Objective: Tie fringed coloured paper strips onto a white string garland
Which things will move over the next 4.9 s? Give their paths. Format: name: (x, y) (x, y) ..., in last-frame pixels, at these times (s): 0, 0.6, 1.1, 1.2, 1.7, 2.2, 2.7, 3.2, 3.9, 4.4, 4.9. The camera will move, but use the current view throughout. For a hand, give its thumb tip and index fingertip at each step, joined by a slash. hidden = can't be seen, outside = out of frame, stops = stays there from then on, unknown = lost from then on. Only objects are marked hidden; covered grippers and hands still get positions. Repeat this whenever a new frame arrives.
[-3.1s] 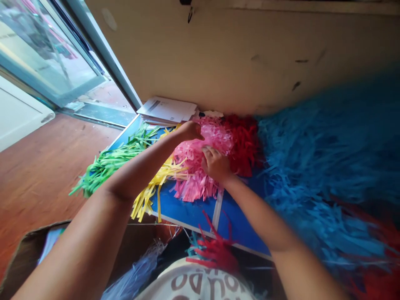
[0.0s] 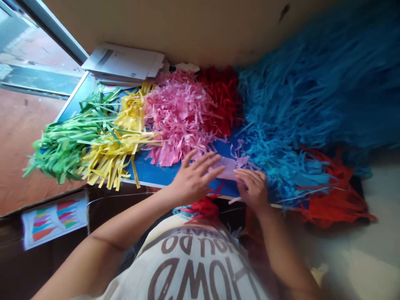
left hand: (207, 182)/(217, 168) (213, 163)/(209, 166) (215, 160)/(209, 163) (215, 160)/(209, 162) (218, 168)/(216, 170) (214, 172)/(217, 169) (214, 169)/(216, 168) (212, 167)/(214, 169) (213, 161)/(207, 166) (215, 168)/(216, 167) (212, 166)/(211, 169)
right hand: (239, 182)/(234, 179) (233, 168)/(233, 172) (236, 169)/(235, 175) (236, 169)/(236, 175) (243, 173)/(240, 166) (229, 171)/(230, 173) (227, 171)/(229, 170) (231, 171)/(229, 173) (231, 163)/(236, 169) (231, 167)/(230, 171) (235, 167)/(231, 171)

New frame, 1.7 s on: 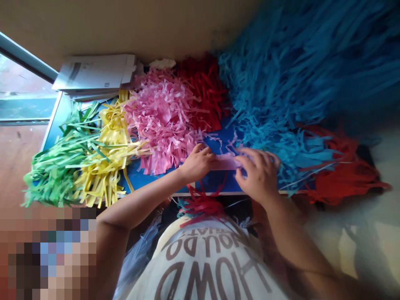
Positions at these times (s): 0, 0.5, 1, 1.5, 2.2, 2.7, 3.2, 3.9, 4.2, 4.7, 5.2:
pink fringed paper strip: (225, 163) (220, 158) (216, 160) (216, 161) (217, 161) (218, 159) (217, 162) (217, 161) (215, 160) stops
left hand: (214, 165)/(212, 167) (210, 170)/(213, 166) (209, 167)/(211, 164) (206, 165)/(210, 166) (207, 158)/(202, 164) (210, 165)/(211, 164) (206, 164)/(206, 167) (204, 161)/(203, 161) (210, 163)/(212, 164) (211, 160)/(211, 163) (203, 161)/(202, 162)
right hand: (239, 165)/(235, 158) (225, 166)/(227, 167) (223, 166)/(224, 165) (227, 165)/(226, 167) (226, 156)/(232, 161) (226, 161)/(226, 165) (230, 161)/(227, 165) (231, 158)/(234, 159) (225, 160)/(225, 164) (216, 159)/(218, 159) (226, 158)/(227, 160)

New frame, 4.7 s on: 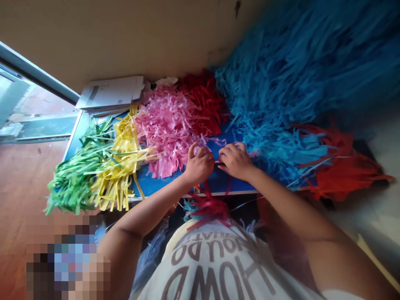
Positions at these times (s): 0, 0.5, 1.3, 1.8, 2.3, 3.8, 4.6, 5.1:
pink fringed paper strip: (217, 163) (216, 162) (217, 162) (220, 162) (220, 163) (185, 212) (200, 193) (204, 187)
left hand: (214, 161)/(213, 164) (206, 163)/(205, 164) (208, 161)/(207, 164) (207, 165)/(211, 166) (216, 160)/(212, 161) (193, 187)/(196, 184) (209, 197)/(202, 189) (206, 190)/(208, 190)
right hand: (219, 160)/(221, 161) (228, 159)/(229, 162) (228, 158)/(229, 161) (229, 158)/(227, 163) (232, 168)/(229, 165) (198, 189)/(200, 175) (210, 191)/(214, 191) (214, 188)/(219, 190)

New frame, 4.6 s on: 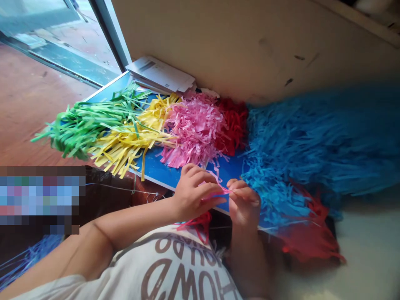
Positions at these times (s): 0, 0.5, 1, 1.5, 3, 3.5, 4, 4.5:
pink fringed paper strip: (220, 193) (222, 190) (210, 202) (195, 200) (198, 195) (202, 197) (215, 194) (220, 192)
left hand: (226, 200)/(223, 190) (223, 193)/(223, 194) (226, 195)/(225, 196) (219, 174)/(210, 180) (218, 177)/(216, 180) (219, 182)/(218, 183) (220, 191)/(223, 186) (232, 196)/(230, 192)
right hand: (230, 195)/(236, 196) (231, 195)/(237, 198) (228, 192)/(231, 196) (247, 158)/(245, 155) (222, 179)/(221, 177) (224, 183)/(225, 182) (223, 188)/(223, 187) (234, 194)/(233, 194)

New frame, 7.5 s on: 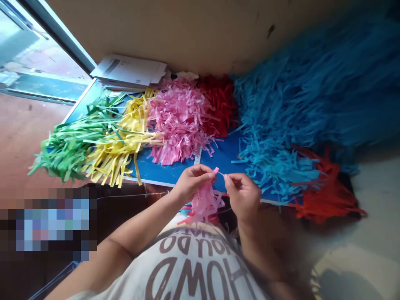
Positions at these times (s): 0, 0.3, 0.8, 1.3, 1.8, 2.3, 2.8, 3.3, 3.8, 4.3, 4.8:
pink fringed paper strip: (206, 198) (208, 183) (192, 196) (202, 205) stops
yellow fringed paper strip: hidden hidden hidden hidden hidden (131, 131) (130, 129) (118, 120) (89, 87) (76, 60) (222, 147)
white garland string: (223, 175) (221, 192) (181, 195) (135, 198) stops
left hand: (217, 174)/(211, 175) (223, 186)/(214, 180) (216, 221)/(211, 225) (146, 142)/(140, 135) (120, 170)/(121, 165) (132, 139)/(131, 143) (120, 129)/(122, 131) (102, 111)/(103, 111) (41, 47)/(50, 52) (33, 64)/(61, 60) (206, 156)/(212, 157)

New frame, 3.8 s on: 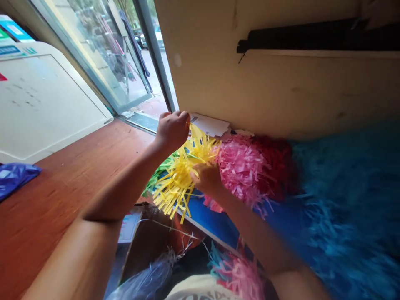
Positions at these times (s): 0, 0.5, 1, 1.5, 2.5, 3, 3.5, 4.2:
yellow fringed paper strip: (196, 140) (223, 142) (287, 212) (284, 232) (275, 232) (274, 227) (274, 228) (275, 224)
left hand: (187, 120)/(188, 122) (206, 144)/(216, 141) (267, 215)/(272, 218) (268, 237)/(272, 238) (264, 238)/(271, 240) (260, 214)/(255, 216) (258, 214)/(253, 215) (262, 229)/(262, 225)
right hand: (192, 170)/(191, 168) (201, 155)/(201, 137) (316, 256)/(312, 242) (305, 247)/(311, 238) (291, 256)/(280, 246) (291, 234)/(293, 244) (289, 232)/(293, 243) (283, 237)/(280, 237)

